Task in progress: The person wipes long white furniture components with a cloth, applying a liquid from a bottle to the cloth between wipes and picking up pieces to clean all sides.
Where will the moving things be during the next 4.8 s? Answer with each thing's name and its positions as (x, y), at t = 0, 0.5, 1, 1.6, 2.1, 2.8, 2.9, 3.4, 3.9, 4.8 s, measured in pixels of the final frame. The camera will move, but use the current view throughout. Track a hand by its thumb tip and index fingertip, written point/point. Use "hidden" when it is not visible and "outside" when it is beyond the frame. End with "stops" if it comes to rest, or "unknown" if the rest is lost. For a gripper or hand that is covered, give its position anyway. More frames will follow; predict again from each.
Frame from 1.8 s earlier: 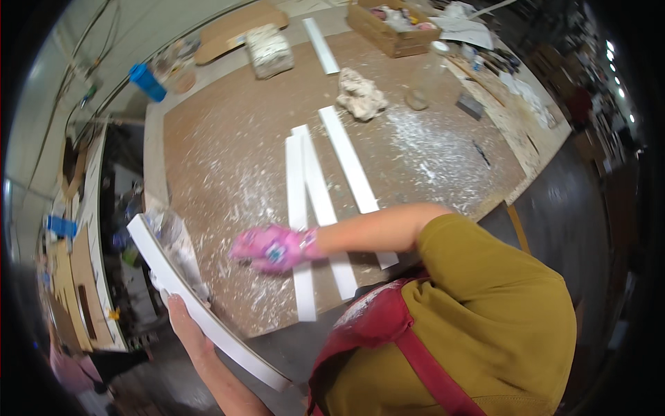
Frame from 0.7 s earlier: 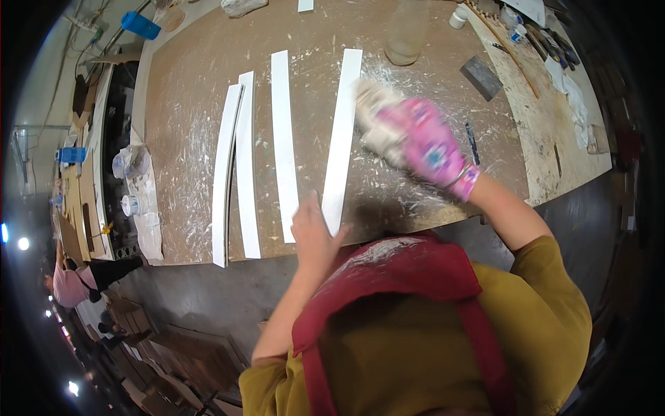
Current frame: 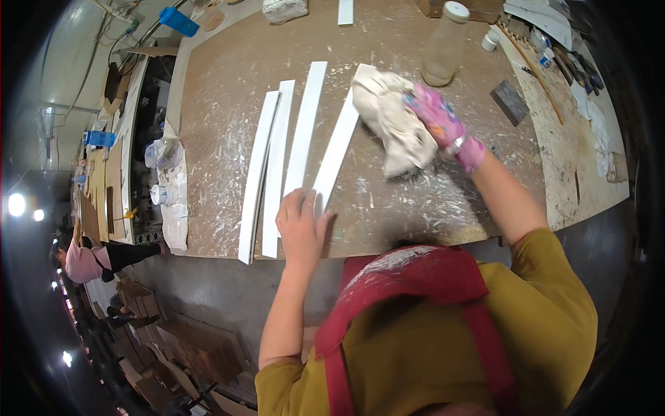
cream wiping cloth: (395, 120) (401, 194) (416, 184) (486, 128) (483, 139) (459, 144) (468, 149) (506, 133) (485, 139) (482, 155)
clear bottle with white cap: (445, 46) (445, 46) (445, 46) (445, 46) (445, 46) (445, 46) (445, 46) (449, 30) (429, 104) (422, 89)
blue and black utility knife: (496, 160) (496, 160) (529, 158) hidden hidden (553, 143) stops
left hand: (321, 212)/(311, 191) (377, 171)/(362, 151) (392, 149)/(388, 145) (449, 107)/(443, 72) (474, 116)/(455, 99) (425, 103)/(443, 109) (439, 103)/(446, 109) (458, 58)/(423, 21) (439, 124)/(472, 99) (405, 99)/(444, 90)
right hand: (397, 104)/(386, 88) (477, 184)/(483, 159) (538, 162)/(541, 154) (527, 125)/(523, 109) (565, 93)/(550, 69) (504, 137)/(484, 127) (484, 155)/(463, 148) (521, 148)/(511, 136) (505, 149)/(499, 131) (491, 153)/(478, 140)

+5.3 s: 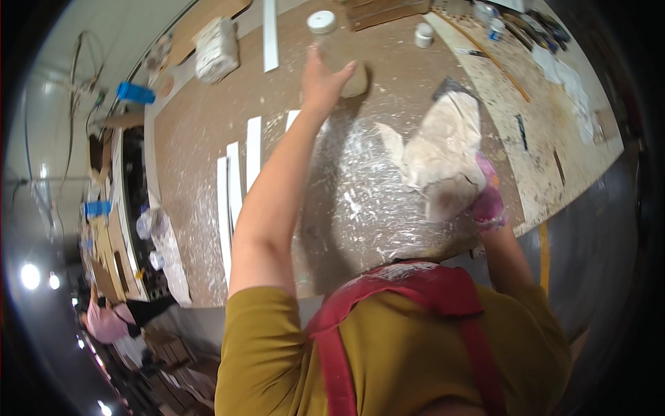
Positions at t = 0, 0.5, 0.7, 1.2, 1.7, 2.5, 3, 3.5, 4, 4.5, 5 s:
long white furniture strip: (292, 121) (292, 121) (289, 210) (315, 206) (310, 197) (303, 215) (302, 205) (307, 209) (302, 215) (309, 207) (306, 207)
cream wiping cloth: (444, 154) (426, 152) (360, 164) (304, 168) (303, 250) (291, 181) (303, 100) (300, 245) (301, 155) (303, 121) (299, 114)
left hand: (357, 68)/(326, 44) (273, 268)/(258, 260) (295, 284)/(270, 274) (315, 284)/(281, 273) (312, 283)/(278, 283) (317, 291)/(280, 289) (313, 291)/(290, 283) (306, 291)/(300, 289) stops
right hand: (468, 157)/(444, 150) (447, 170)/(444, 146) (377, 156)/(368, 144) (309, 193)/(307, 182) (307, 253)/(296, 252) (301, 187)/(294, 180) (305, 105)/(301, 100) (304, 260)/(296, 243) (318, 171)/(325, 160) (302, 142)/(294, 132) (305, 117)/(302, 106)

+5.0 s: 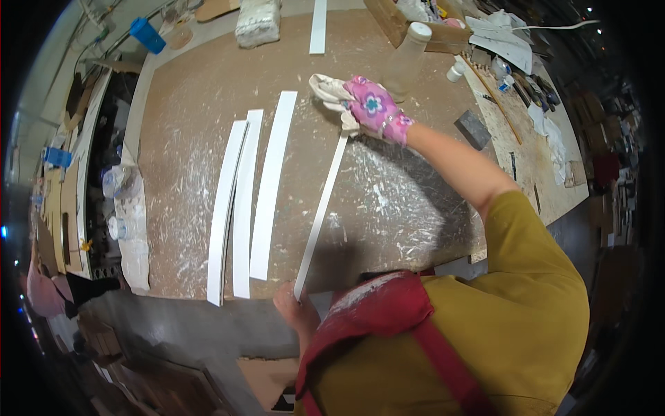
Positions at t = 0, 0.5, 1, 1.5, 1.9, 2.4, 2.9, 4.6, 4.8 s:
long white furniture strip: (326, 192) (321, 203) (318, 209) (325, 210) (325, 214) (330, 206) (330, 199) (319, 203) (316, 210)
cream wiping cloth: (341, 100) (320, 155) (311, 205) (314, 234) (314, 222) (320, 213) (349, 96) (297, 251) (303, 261)
right hand: (348, 104)/(346, 94) (325, 183)/(322, 169) (321, 226)/(302, 211) (316, 260)/(310, 253) (314, 244)/(300, 237) (326, 231)/(318, 222) (353, 101)/(350, 94) (311, 264)/(300, 262) (318, 279)/(311, 280)

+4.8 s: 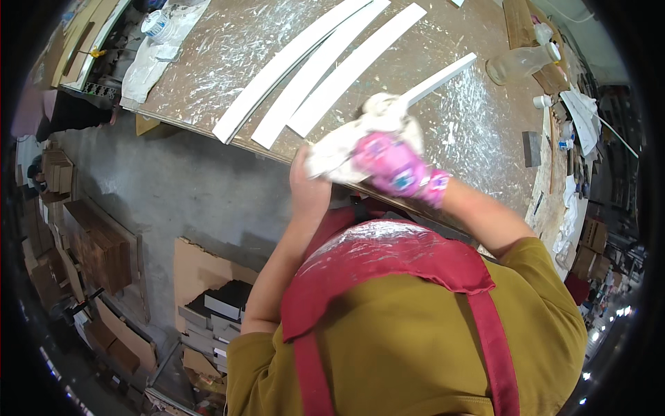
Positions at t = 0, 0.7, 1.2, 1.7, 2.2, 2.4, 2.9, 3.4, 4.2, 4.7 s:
long white furniture strip: (400, 104) (403, 115) (399, 108) (399, 118) (395, 113) (398, 110) (378, 96) (379, 105) (370, 146) (421, 173)
cream wiping cloth: (362, 140) (407, 107) (452, 60) (395, 104) (420, 76) (452, 47) (384, 111) (330, 141) (432, 84) (491, 114)
left hand: (333, 163)/(327, 154) (340, 166)/(335, 154) (335, 167)/(329, 163) (335, 177)/(341, 181) (324, 169)/(331, 179) (320, 174)/(323, 196) (308, 179)/(312, 176) (321, 170)/(323, 167) (285, 211)/(293, 213) (313, 133)/(301, 115)
right hand: (363, 169)/(357, 164) (391, 136)/(388, 125) (459, 77)/(460, 65) (413, 113)/(414, 103) (427, 95)/(425, 81) (456, 56)/(455, 46) (383, 138)/(373, 118) (341, 164)/(335, 144) (432, 96)/(429, 88) (503, 118)/(499, 111)

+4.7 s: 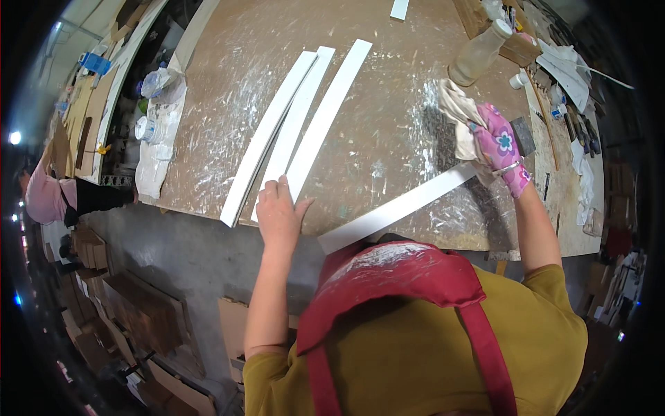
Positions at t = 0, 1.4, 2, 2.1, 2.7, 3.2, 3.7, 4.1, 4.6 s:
long white furniture strip: (322, 120) (335, 133) (339, 131) (330, 148) (325, 129) (336, 132) (336, 128) (337, 121) (335, 131)
cream wiping cloth: (462, 125) (368, 67) (387, 43) (358, 93) (374, 95) (338, 94) (351, 50) (334, 129) (350, 61)
left hand: (301, 200)/(288, 186) (303, 231)/(291, 209) (311, 223)/(288, 201) (309, 227)/(277, 206) (298, 211)/(292, 196) (312, 208)/(304, 197) (312, 212)/(305, 200) (310, 214)/(303, 204) (306, 217)/(299, 207)
right hand: (474, 124)/(469, 118) (376, 57)/(372, 47) (388, 40)/(381, 30) (356, 98)/(339, 78) (373, 86)/(366, 76) (333, 109)/(328, 97) (368, 55)/(359, 43) (333, 102)/(334, 97) (355, 59)/(351, 48)

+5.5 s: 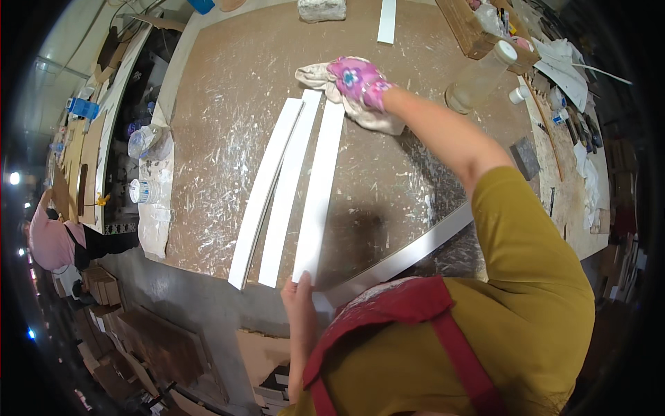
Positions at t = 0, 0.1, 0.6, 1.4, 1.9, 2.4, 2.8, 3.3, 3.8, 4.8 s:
long white furniture strip: (321, 182) (319, 181) (314, 188) (310, 192) (322, 195) (325, 188) (325, 181) (327, 177) (323, 180) (315, 161)
cream wiping cloth: (346, 94) (338, 83) (353, 108) (342, 262) (340, 179) (370, 152) (358, 153) (361, 155) (360, 154) (358, 145)
left hand: (307, 274)/(311, 272) (296, 270)/(302, 265) (278, 267)/(297, 265) (277, 263)/(294, 261) (308, 259)/(324, 264) (314, 255)/(316, 253) (329, 238)/(327, 217) (330, 235)/(329, 226) (329, 244)/(327, 227) (311, 242)/(307, 229)
right hand: (335, 82)/(334, 78) (321, 84)/(314, 64) (343, 98)/(333, 83) (337, 255)/(323, 233) (341, 179)/(331, 167) (363, 133)/(350, 112) (345, 132)/(333, 114) (348, 134)/(336, 114) (347, 132)/(336, 110) (545, 197)/(547, 199)

